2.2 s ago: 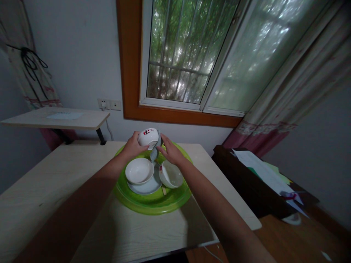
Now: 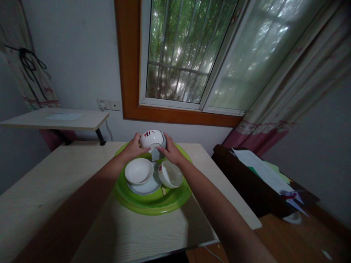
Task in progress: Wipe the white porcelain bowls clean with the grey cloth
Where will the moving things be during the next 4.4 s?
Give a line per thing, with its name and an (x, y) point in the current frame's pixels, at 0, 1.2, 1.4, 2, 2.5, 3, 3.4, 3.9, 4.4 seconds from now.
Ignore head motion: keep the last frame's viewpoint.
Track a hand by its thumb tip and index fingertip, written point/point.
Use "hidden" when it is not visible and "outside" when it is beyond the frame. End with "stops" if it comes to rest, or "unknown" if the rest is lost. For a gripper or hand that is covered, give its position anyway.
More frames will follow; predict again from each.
grey cloth: (158, 151) (155, 138) (153, 136) (159, 156) (163, 145) (154, 138) (158, 146) (150, 135) (155, 139)
right hand: (158, 148)/(163, 133) (156, 150)/(153, 137) (156, 149)/(153, 136) (158, 147)/(161, 134) (158, 148)/(161, 133) (155, 150)/(153, 136) (159, 146)/(159, 133) (154, 151)/(150, 138) (156, 149)/(155, 135)

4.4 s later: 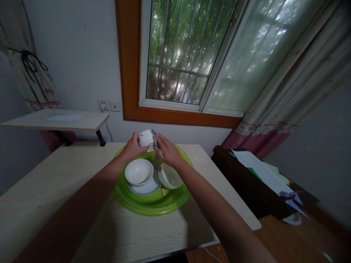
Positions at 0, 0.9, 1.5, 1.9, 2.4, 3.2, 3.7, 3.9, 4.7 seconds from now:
white porcelain bowl with red pattern: (146, 140) (144, 139) (144, 141) (147, 142) (145, 145) (148, 145) (152, 143) stops
grey cloth: (155, 140) (149, 142) (152, 146) (154, 150) (153, 151) (155, 151) (156, 152) stops
left hand: (148, 147)/(141, 138) (147, 145)/(140, 137) (147, 143)/(141, 138) (147, 143)/(142, 139) (147, 145)/(143, 141) (150, 149)/(146, 142) (151, 154)/(149, 134) (152, 153)/(153, 136) (151, 152)/(150, 135)
right hand: (156, 150)/(155, 136) (153, 153)/(149, 141) (155, 151)/(153, 137) (157, 149)/(156, 136) (153, 154)/(154, 136) (152, 153)/(159, 133) (159, 143)/(163, 133) (159, 144)/(163, 133) (160, 148)/(165, 132)

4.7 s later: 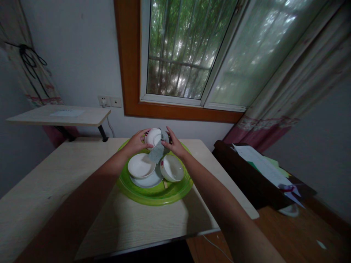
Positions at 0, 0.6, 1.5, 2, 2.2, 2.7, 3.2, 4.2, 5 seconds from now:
grey cloth: (159, 149) (158, 150) (158, 150) (160, 148) (159, 148) (156, 147) (158, 141) (158, 146) (156, 145)
left hand: (153, 146)/(152, 130) (153, 146)/(154, 130) (154, 146)/(153, 131) (153, 146)/(153, 131) (153, 145)/(152, 131) (151, 140)/(147, 128) (149, 138)/(145, 127) stops
right hand: (161, 143)/(167, 127) (163, 140)/(167, 127) (162, 142)/(166, 128) (160, 143)/(166, 128) (158, 145)/(163, 129) (163, 139)/(162, 130) (163, 142)/(157, 131) stops

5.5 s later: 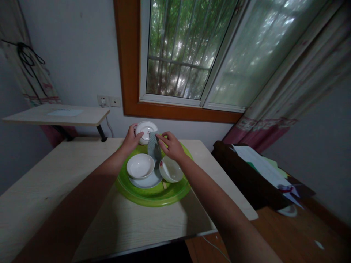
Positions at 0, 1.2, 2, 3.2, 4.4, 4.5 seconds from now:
left hand: (143, 133)/(138, 125) (144, 135)/(139, 125) (144, 136)/(139, 125) (146, 137)/(144, 128) stops
right hand: (160, 142)/(155, 135) (156, 148)/(151, 140) (156, 147)/(152, 140) (159, 141)/(158, 130) (162, 141)/(160, 131) (163, 139)/(161, 132)

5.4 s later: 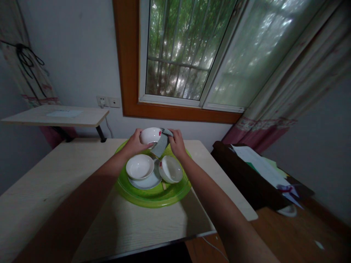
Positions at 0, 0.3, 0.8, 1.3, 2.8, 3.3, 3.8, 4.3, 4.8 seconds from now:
grey cloth: (162, 143) (166, 140) (164, 142) (153, 136) (159, 143) (159, 146) (158, 149) stops
right hand: (170, 136)/(166, 130) (171, 136)/(169, 134) (165, 136)/(162, 137) (155, 146)/(153, 133) (160, 142)/(155, 139) (158, 144)/(155, 142) stops

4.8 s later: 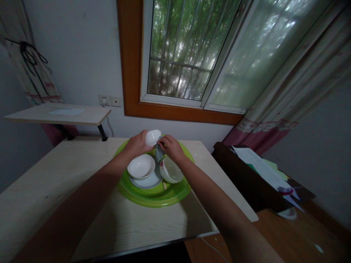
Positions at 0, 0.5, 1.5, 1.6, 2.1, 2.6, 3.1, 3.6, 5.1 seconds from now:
right hand: (159, 143)/(158, 143) (158, 143)/(158, 143) (159, 143)/(158, 143) (158, 144)/(158, 143) (159, 143)/(159, 143) (159, 142)/(159, 143) (161, 140)/(161, 142) (160, 143)/(157, 141) (158, 146)/(163, 129)

